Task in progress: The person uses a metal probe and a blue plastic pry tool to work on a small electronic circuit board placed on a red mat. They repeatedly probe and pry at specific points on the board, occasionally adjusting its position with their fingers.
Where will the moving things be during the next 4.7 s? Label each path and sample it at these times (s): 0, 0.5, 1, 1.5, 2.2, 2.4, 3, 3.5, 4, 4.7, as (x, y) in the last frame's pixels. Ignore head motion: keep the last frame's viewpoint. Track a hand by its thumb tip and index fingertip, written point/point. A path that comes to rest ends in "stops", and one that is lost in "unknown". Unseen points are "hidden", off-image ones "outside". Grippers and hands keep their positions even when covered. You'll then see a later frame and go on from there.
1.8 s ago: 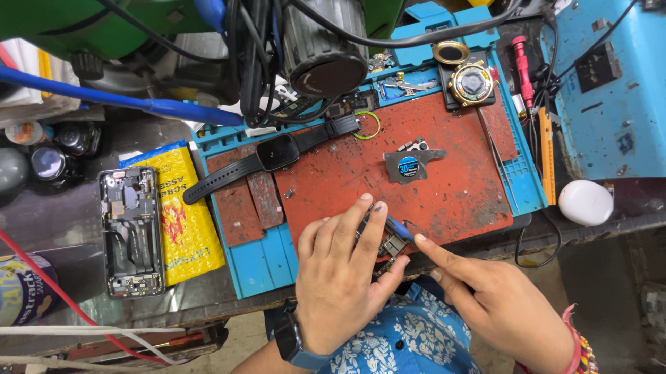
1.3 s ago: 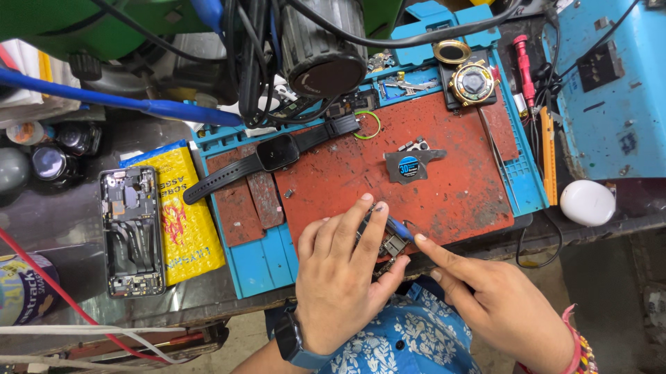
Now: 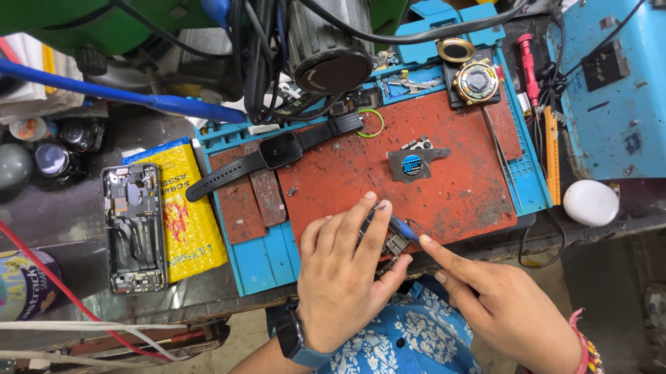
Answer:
blue toothbrush: (413, 235) (414, 234) (417, 238) (416, 237) (416, 237) (415, 237) (416, 241) (415, 242) (413, 242) (435, 234)
right hand: (442, 283)/(422, 232) (441, 284)/(422, 231) (443, 288)/(424, 235) (442, 287)/(425, 232) (443, 287)/(426, 237) (440, 287)/(424, 233) (442, 290)/(424, 235) (438, 291)/(423, 239) (440, 289)/(421, 238) (456, 282)/(441, 224)

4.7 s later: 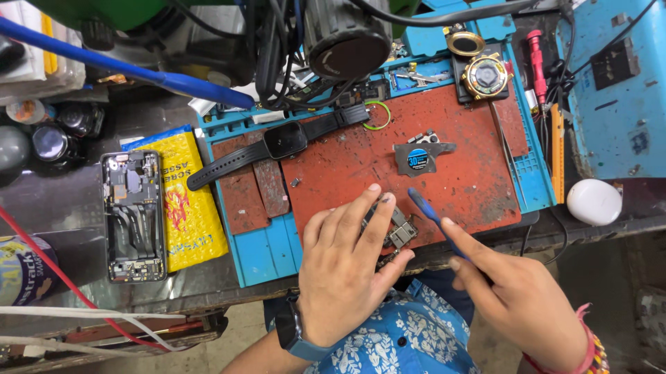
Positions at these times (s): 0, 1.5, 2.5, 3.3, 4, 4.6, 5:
blue toothbrush: (441, 224) (450, 180) stops
flat metal pry tool with blue sticker: (418, 159) (418, 159) (424, 158) (420, 166) (445, 220) (430, 215) (426, 218)
right hand: (459, 274)/(444, 217) (501, 161)/(512, 128) (442, 158)/(453, 124) (429, 168)/(433, 130) (451, 226)/(451, 184) (438, 223)/(440, 176) (433, 224)/(434, 188)

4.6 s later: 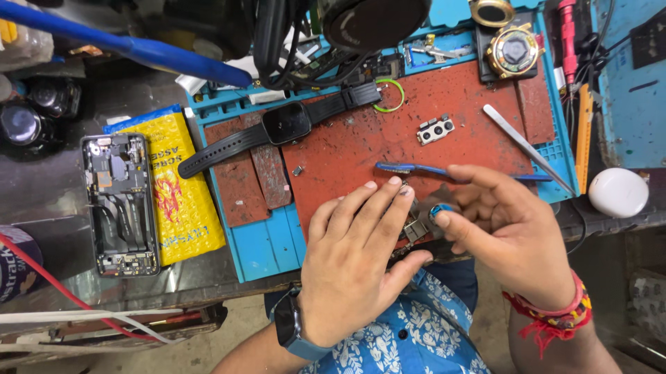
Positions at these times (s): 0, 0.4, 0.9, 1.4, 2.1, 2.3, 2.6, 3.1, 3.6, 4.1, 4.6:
blue toothbrush: (445, 171) (445, 171) (445, 171) (445, 171) (445, 171) (445, 171) (445, 171) (445, 171) (461, 176) (533, 181) (508, 211)
flat metal pry tool with blue sticker: (439, 213) (435, 216) (432, 216) (444, 216) (448, 217) (462, 214) (474, 205) (530, 140) (482, 135) stops
small phone circuit board: (412, 228) (413, 233) (413, 232) (415, 226) (413, 223) (418, 220) (417, 214) stops
left hand: (423, 259)/(405, 190) (421, 257)/(408, 192) (420, 257)/(409, 192) (420, 255)/(407, 190) (423, 256)/(406, 191) (414, 263)/(415, 197) (407, 255)/(413, 197) (413, 253)/(412, 215) (416, 251)/(410, 212) stops
right hand: (447, 221)/(450, 169) (442, 222)/(444, 182) (438, 222)/(437, 187) (452, 220)/(451, 181) (453, 219)/(461, 184) (468, 214)/(480, 178) (478, 215)/(504, 168) (533, 156)/(575, 117) (479, 186)/(484, 160) (534, 183)/(543, 177) (517, 230)/(519, 193)

